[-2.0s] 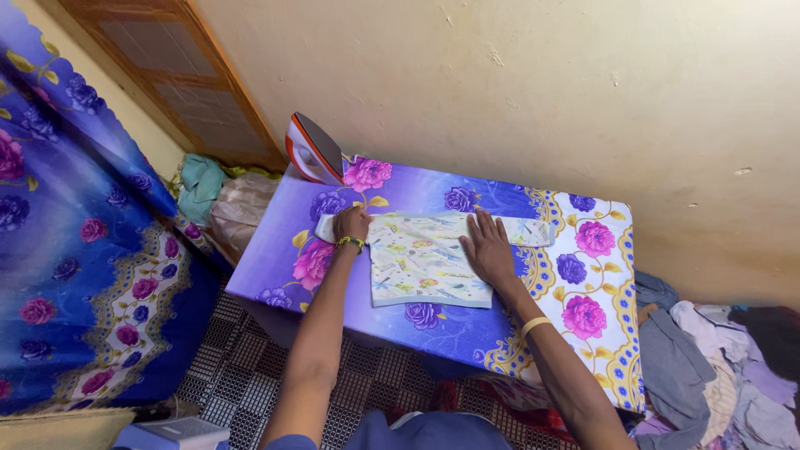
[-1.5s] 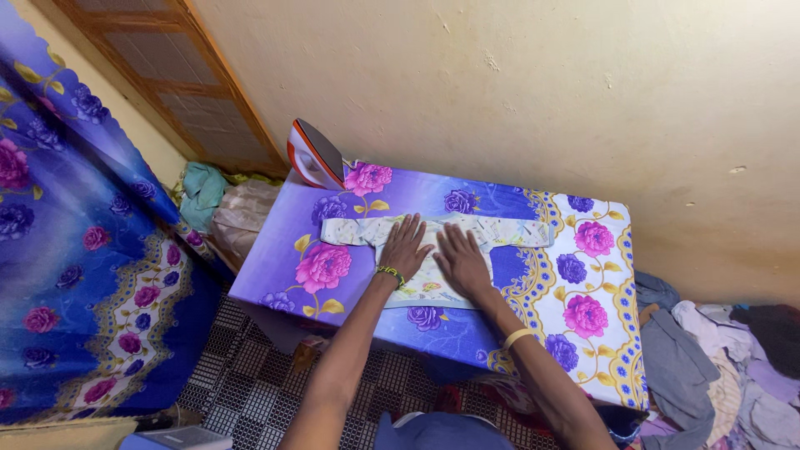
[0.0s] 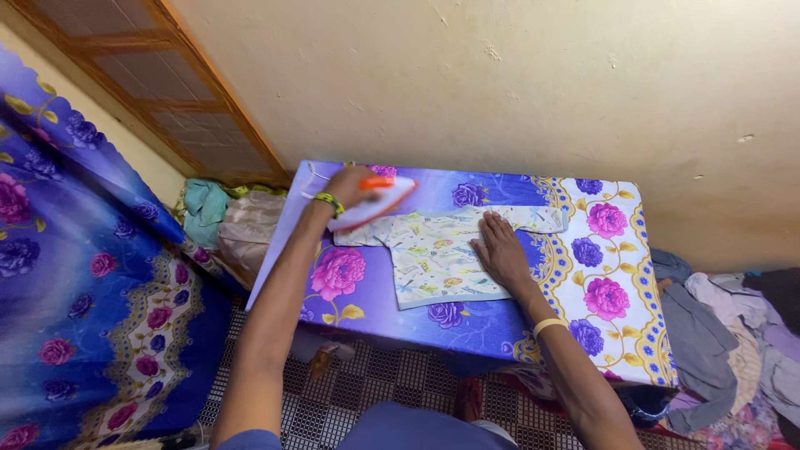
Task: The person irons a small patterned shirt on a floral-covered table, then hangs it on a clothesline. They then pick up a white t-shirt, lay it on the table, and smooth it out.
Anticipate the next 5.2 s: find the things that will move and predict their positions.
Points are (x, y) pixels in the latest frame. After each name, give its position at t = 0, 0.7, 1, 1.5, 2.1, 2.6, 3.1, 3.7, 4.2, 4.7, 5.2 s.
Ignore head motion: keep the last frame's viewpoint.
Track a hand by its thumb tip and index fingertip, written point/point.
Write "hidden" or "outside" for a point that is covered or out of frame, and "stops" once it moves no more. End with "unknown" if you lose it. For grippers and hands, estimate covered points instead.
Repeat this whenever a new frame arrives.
orange and white iron: (370, 201) (370, 230) (367, 225) (409, 242) (410, 241) (422, 244) (420, 263) (390, 272) (428, 286) (427, 280) (450, 238)
left hand: (378, 195)/(377, 180) (380, 228)/(381, 211) (381, 224)/(378, 209) (417, 222)/(412, 213) (427, 225)/(413, 213) (433, 228)/(428, 217) (431, 247)/(427, 219) (404, 263)/(408, 245) (441, 278)/(447, 259) (440, 263)/(448, 249) (459, 222)/(459, 207)
right hand: (474, 242)/(484, 220) (476, 243)/(485, 222) (476, 242)/(485, 221) (475, 243)/(483, 223) (475, 244)/(483, 224) (475, 244)/(482, 225) (475, 243)/(482, 225) (483, 249)/(485, 231) (517, 264)/(524, 247) (506, 264)/(520, 248) (505, 261)/(519, 235)

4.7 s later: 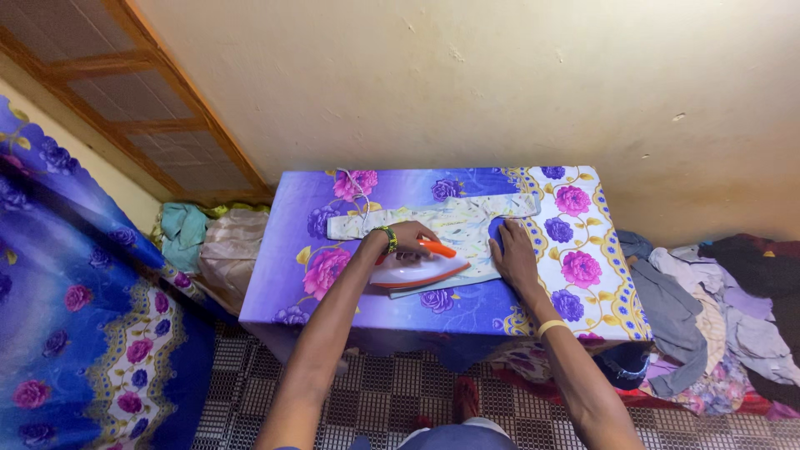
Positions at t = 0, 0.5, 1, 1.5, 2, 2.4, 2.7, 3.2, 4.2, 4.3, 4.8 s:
orange and white iron: (419, 264) (435, 224) (442, 230) (473, 235) (473, 255) (481, 250) (488, 221) (497, 209) (324, 147) (314, 153) (311, 173)
left hand: (429, 248)/(435, 235) (442, 209)/(441, 196) (452, 216)/(447, 206) (486, 224)/(478, 216) (487, 236)/(472, 230) (494, 237)/(482, 233) (503, 207)/(493, 198) (513, 199)/(505, 192) (331, 153)/(323, 140) (304, 156)/(299, 146) (305, 173)/(290, 168)
right hand: (489, 241)/(500, 225) (488, 238)/(499, 214) (516, 222)/(523, 203) (518, 223)/(524, 205) (518, 222)/(525, 205) (531, 216)/(533, 205) (541, 223)/(540, 204) (544, 226)/(549, 205) (542, 224)/(545, 204) (543, 223)/(547, 203) (531, 225)/(537, 210)

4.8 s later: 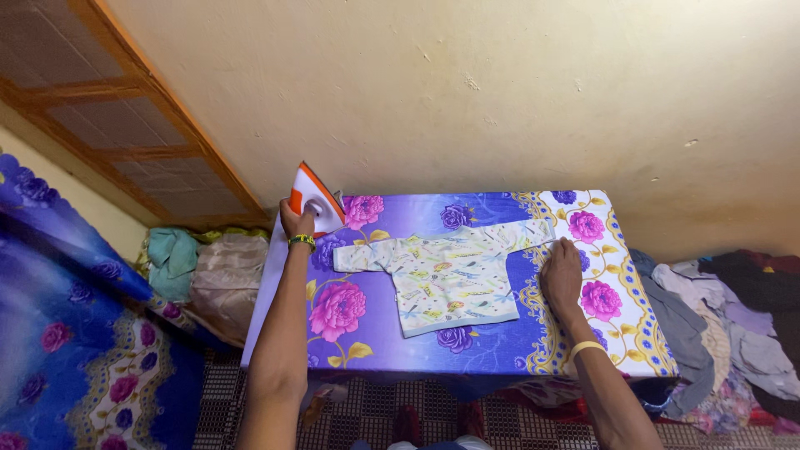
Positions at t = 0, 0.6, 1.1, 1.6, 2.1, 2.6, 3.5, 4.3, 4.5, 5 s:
small patterned long-sleeved shirt: (452, 279) (452, 279) (452, 279) (463, 285) (468, 291) (502, 290) (793, 358) outside outside outside
left hand: (310, 203)/(293, 198) (310, 236)/(285, 228) (420, 308)/(408, 302) (438, 338)/(429, 319) (411, 336)/(421, 320) (451, 291)/(448, 287) (758, 271)/(752, 271) outside outside outside
right hand: (551, 257)/(556, 242) (550, 258)/(552, 245) (531, 287)/(537, 281) (531, 338)/(529, 329) (545, 338)/(543, 331) (570, 323)/(569, 312) outside outside outside outside

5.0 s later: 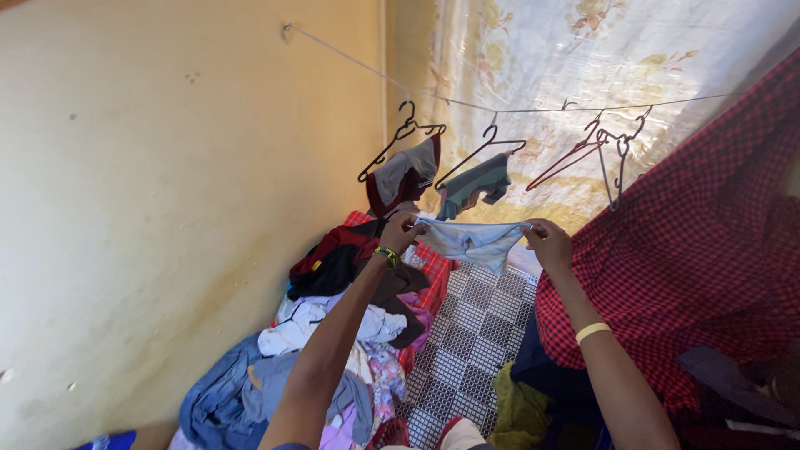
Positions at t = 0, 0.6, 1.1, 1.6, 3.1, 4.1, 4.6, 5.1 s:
small patterned long-sleeved shirt: (470, 243) (473, 213) (472, 190) (477, 173) (474, 136) (463, 128) (478, 152) (473, 148)
black plastic hanger: (485, 149) (485, 149) (485, 149) (485, 149) (485, 149) (485, 107) (481, 115) (481, 115)
left hand: (423, 225)/(421, 225) (430, 199)/(429, 200) (440, 197)/(432, 193) (448, 181)/(446, 179) (449, 151)/(442, 148) (430, 135)/(428, 143) (431, 157)/(430, 165) (427, 148)/(424, 154)
right hand: (522, 230)/(526, 224) (518, 188)/(516, 187) (507, 160)/(505, 161) (509, 141)/(508, 146) (496, 92)/(487, 97) (489, 91)/(477, 87) (498, 102)/(494, 107) (496, 127)/(492, 125)

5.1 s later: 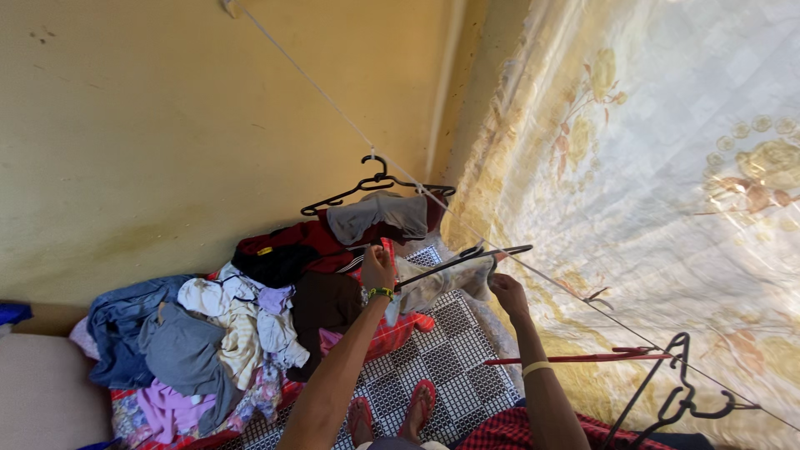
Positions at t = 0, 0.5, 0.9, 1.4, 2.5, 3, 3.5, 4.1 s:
small patterned long-sleeved shirt: (444, 281) (466, 295) (459, 287) (458, 284) (461, 289) (459, 292) (454, 300) (460, 299)
black plastic hanger: (465, 260) (489, 268) (480, 267) (476, 265) (472, 268) (472, 271) (470, 275) (465, 274)
left hand: (388, 248)/(381, 250) (425, 322)/(420, 311) (409, 297)/(412, 299) (415, 287)/(407, 286) (402, 283)/(394, 284) (420, 297)/(425, 281) (394, 302)/(396, 282) (411, 296)/(415, 281)
right hand: (486, 279)/(488, 269) (501, 281)/(506, 265) (500, 273)/(514, 262) (496, 276)/(499, 280) (521, 275)/(529, 277) (487, 295)/(473, 273) (500, 295)/(499, 285) (494, 297)/(493, 282)

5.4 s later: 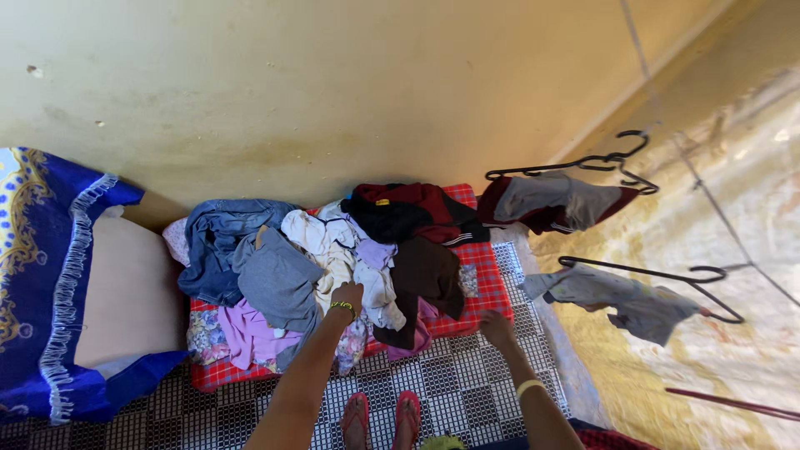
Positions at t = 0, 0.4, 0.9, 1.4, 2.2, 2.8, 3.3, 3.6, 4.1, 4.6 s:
white t-shirt with navy trim: (318, 233) (318, 233) (325, 220) (355, 232) (316, 232) (93, 243) outside outside outside outside
left hand: (356, 301)/(359, 291) (335, 247)/(334, 243) (338, 240)/(333, 227) (335, 216)/(335, 207) (293, 242)/(287, 248) (38, 257)/(32, 253) outside outside outside outside
right hand: (477, 317)/(478, 314) (419, 290)/(416, 283) (448, 302)/(444, 292) (404, 268)/(405, 251) (355, 175)/(356, 169) (140, 155)/(156, 162) (30, 128)/(49, 130) outside outside outside

